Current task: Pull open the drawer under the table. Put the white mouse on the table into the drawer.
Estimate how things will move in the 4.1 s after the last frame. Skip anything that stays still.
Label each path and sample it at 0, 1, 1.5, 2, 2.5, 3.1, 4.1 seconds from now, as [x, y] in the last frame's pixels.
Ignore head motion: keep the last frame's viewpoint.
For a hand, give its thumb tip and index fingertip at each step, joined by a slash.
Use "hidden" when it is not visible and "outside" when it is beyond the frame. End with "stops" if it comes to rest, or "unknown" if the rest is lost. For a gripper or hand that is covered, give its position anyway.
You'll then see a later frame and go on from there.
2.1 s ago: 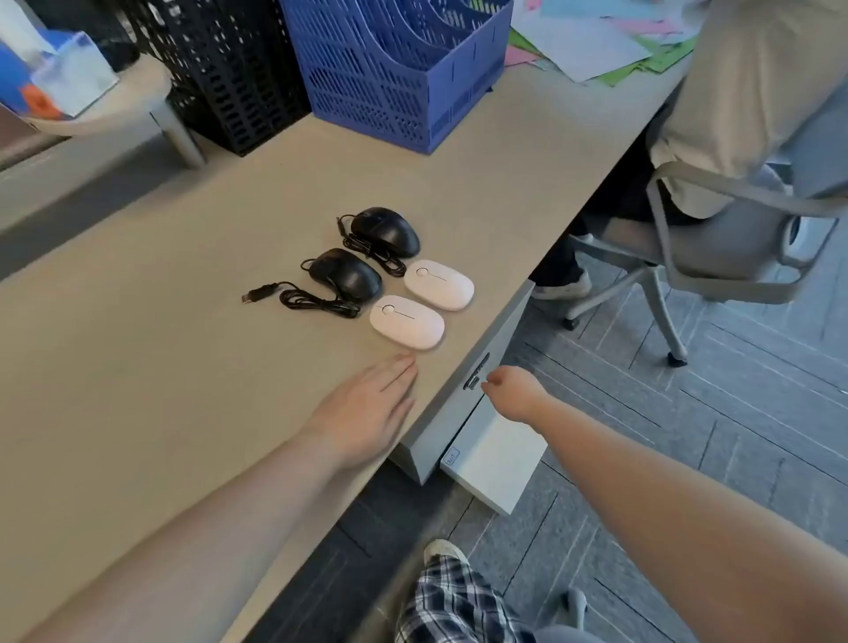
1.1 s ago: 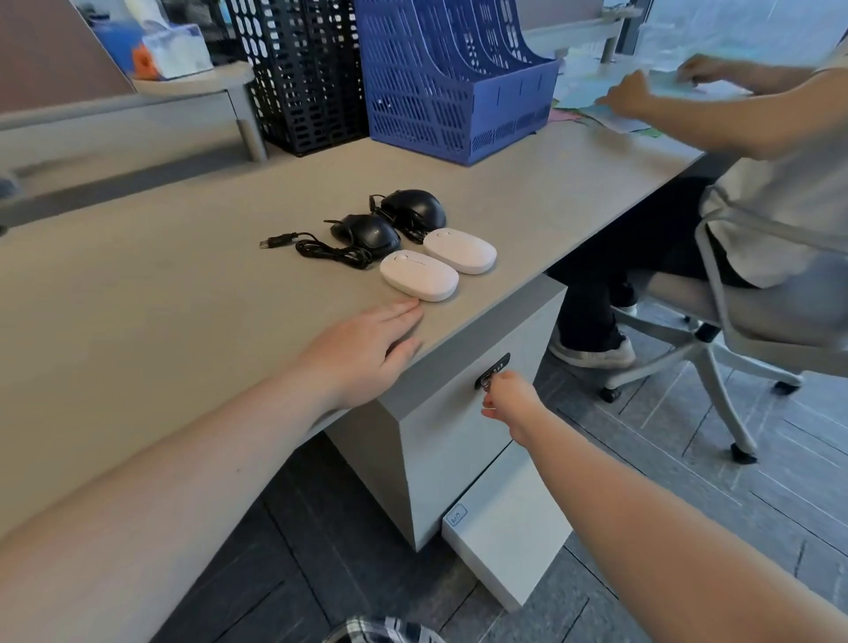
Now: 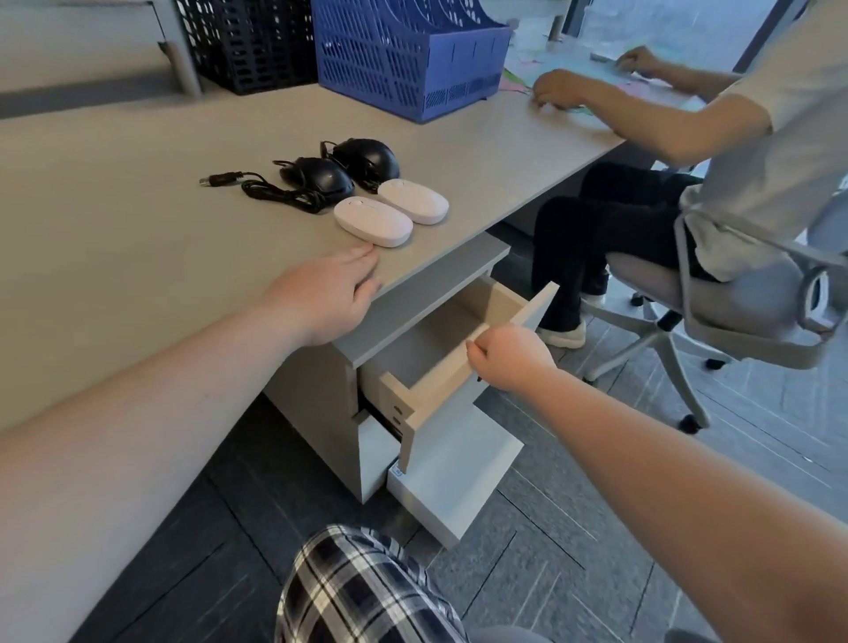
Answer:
light wooden drawer: [453, 371] [493, 406] [499, 419] stops
white wireless mouse: [372, 221] [372, 221] [372, 221] [392, 220] [427, 241] [464, 363] [454, 378]
white wireless mouse: [413, 200] [413, 200] [413, 200] [414, 198] [467, 220] [498, 327] [472, 352]
left hand: [375, 275]/[377, 244] [385, 278]/[380, 245] [382, 264]/[372, 275] [430, 231]/[379, 197] [464, 255]/[408, 203] [496, 374]/[453, 318] [476, 385]/[444, 340]
right hand: [472, 337]/[489, 364] [567, 403]/[592, 435] [528, 351]/[551, 383] [410, 198]/[422, 171] [463, 230]/[482, 207] [494, 340]/[503, 322] [474, 349]/[483, 329]

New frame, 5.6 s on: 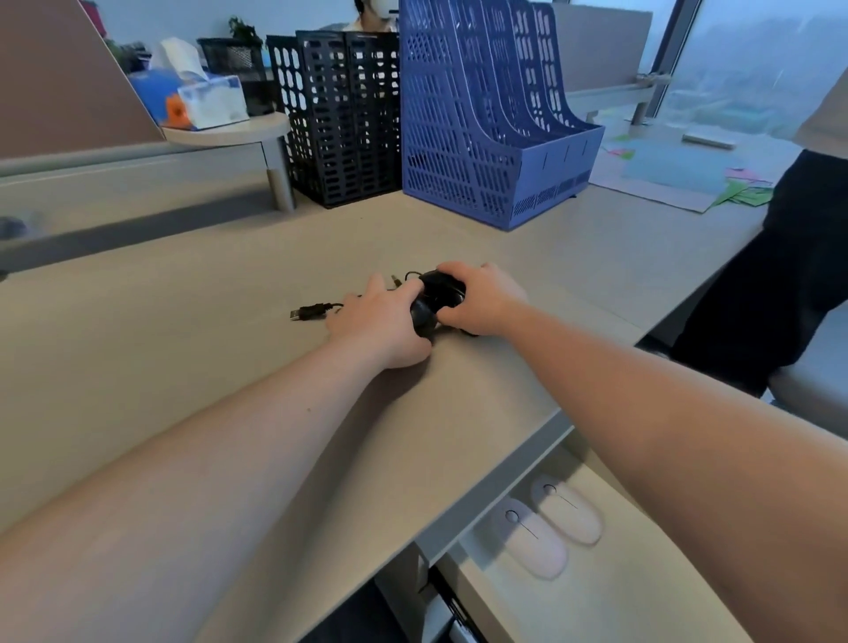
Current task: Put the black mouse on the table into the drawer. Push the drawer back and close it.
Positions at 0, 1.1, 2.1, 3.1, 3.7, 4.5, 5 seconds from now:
light wooden drawer: [583, 570] [583, 570] [583, 570] [583, 570] [611, 598] [543, 523] [516, 500]
black wired mouse: [413, 316] [685, 590] [574, 630] outside outside outside hidden
black wired mouse: [444, 292] [726, 535] [631, 581] [648, 591] [672, 616] [672, 616] hidden
left hand: [423, 340]/[423, 293] [668, 619]/[682, 550] outside/[625, 630] outside/[607, 605] [577, 458]/[558, 380] [511, 383]/[480, 339] [508, 375]/[483, 329]
right hand: [437, 308]/[438, 261] [727, 571]/[704, 497] [656, 615]/[626, 544] [665, 605]/[643, 554] outside [642, 490]/[664, 460] [577, 481]/[557, 445]

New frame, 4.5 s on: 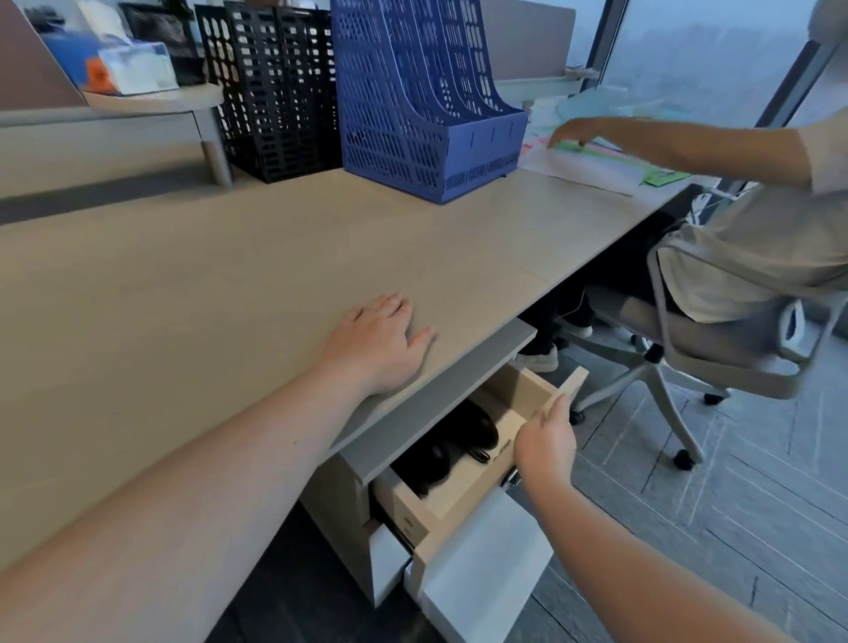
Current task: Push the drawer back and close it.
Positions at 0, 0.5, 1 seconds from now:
light wooden drawer: [477, 464] [451, 443] [445, 430]
right hand: [546, 413]/[565, 390] [496, 413]/[481, 386] [472, 415]/[472, 380]

